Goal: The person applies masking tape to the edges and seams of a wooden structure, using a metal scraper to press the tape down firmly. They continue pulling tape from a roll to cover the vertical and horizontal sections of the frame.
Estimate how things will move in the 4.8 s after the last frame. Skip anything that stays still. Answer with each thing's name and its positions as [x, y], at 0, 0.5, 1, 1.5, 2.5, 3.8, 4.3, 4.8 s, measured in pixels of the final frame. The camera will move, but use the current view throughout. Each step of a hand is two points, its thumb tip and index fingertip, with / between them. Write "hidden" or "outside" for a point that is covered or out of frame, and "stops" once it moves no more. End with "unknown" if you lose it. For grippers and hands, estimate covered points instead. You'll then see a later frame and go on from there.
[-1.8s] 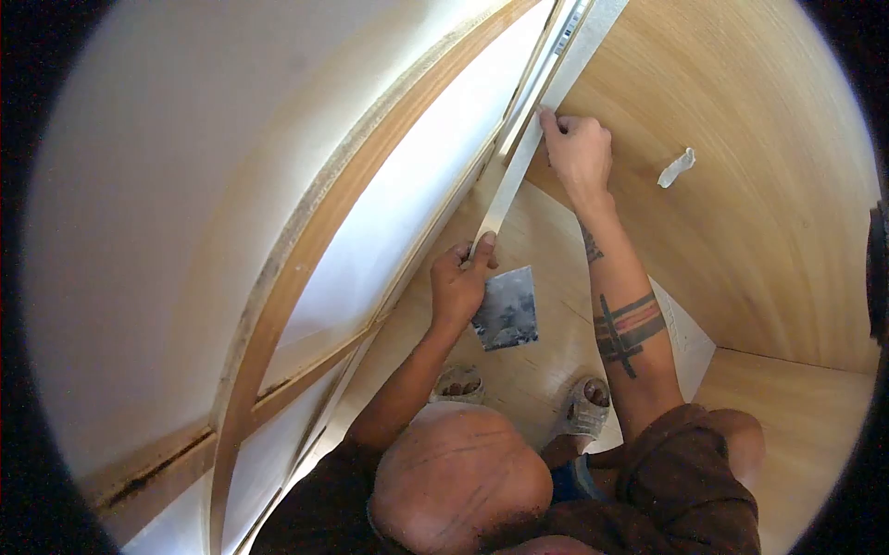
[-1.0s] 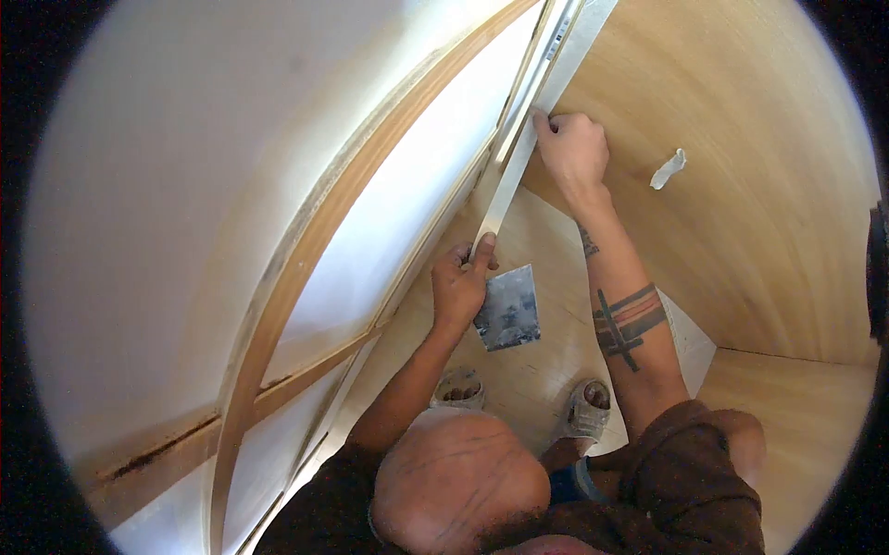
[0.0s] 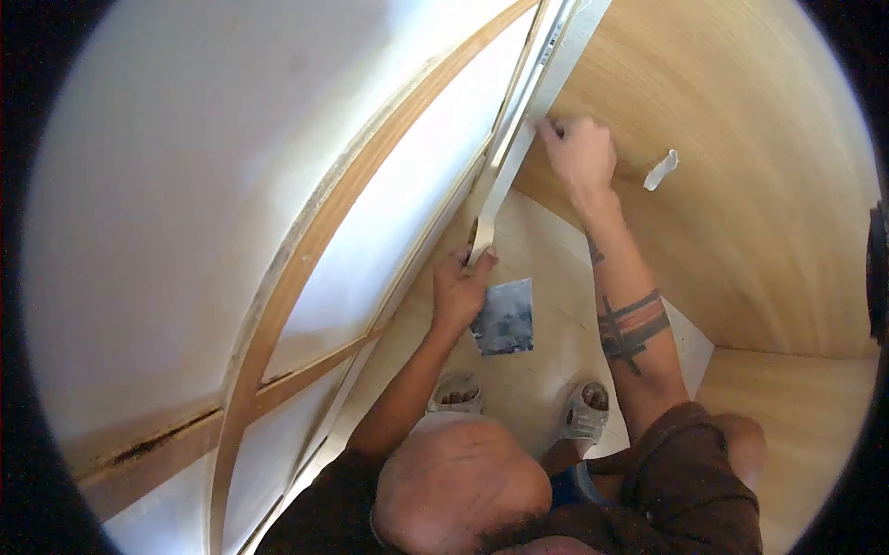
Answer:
roll of masking tape: [479, 243] [484, 244] [488, 234] [489, 227] [488, 222] [488, 222] [488, 212] [494, 212]
metal scraper: [503, 318] [505, 318] [511, 299] [511, 291] [509, 287] [509, 286] [513, 280] [509, 289]
left hand: [490, 246]/[486, 252] [495, 247]/[493, 254] [501, 225]/[502, 239] [502, 216]/[504, 228] [501, 215]/[501, 225] [500, 213]/[500, 226] [499, 211]/[500, 225] [499, 223]/[496, 226]
right hand: [540, 107]/[568, 136] [510, 158]/[513, 184] [514, 150]/[527, 176] [517, 145]/[528, 169] [512, 144]/[523, 170] [514, 144]/[527, 169] [517, 133]/[535, 149] [540, 94]/[559, 117]

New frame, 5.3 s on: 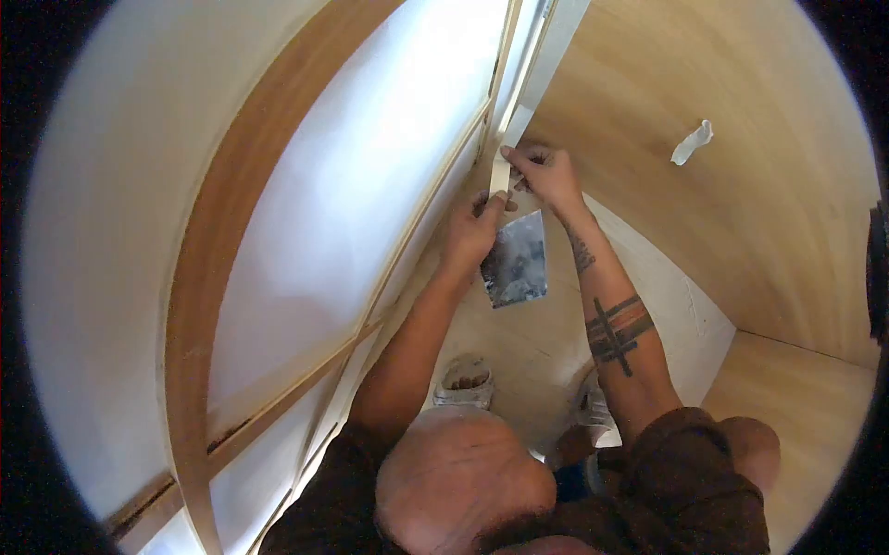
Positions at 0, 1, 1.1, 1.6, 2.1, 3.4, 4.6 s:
roll of masking tape: [495, 197] [487, 247] [481, 242] [485, 229] [486, 226] [487, 233] [493, 232]
metal scraper: [515, 261] [511, 313] [504, 310] [504, 301] [504, 299] [506, 303] [512, 298]
left hand: [502, 192]/[510, 202] [502, 238]/[498, 254] [491, 236]/[489, 254] [496, 224]/[497, 244] [497, 223]/[497, 243] [500, 227]/[499, 244] [505, 229]/[502, 241]
right hand: [503, 146]/[509, 158] [518, 131]/[531, 135] [515, 135]/[527, 138] [515, 136]/[534, 139] [514, 133]/[532, 137] [516, 137]/[531, 142] [536, 95]/[558, 110]

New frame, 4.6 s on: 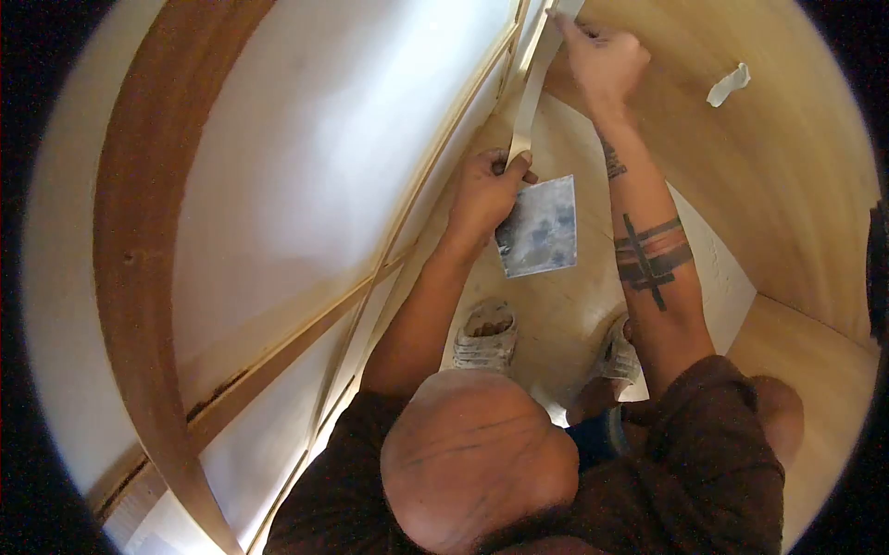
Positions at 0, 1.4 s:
metal scraper: [539, 228] [543, 210]
right hand: [556, 15]/[580, 34] [530, 78]/[550, 98]

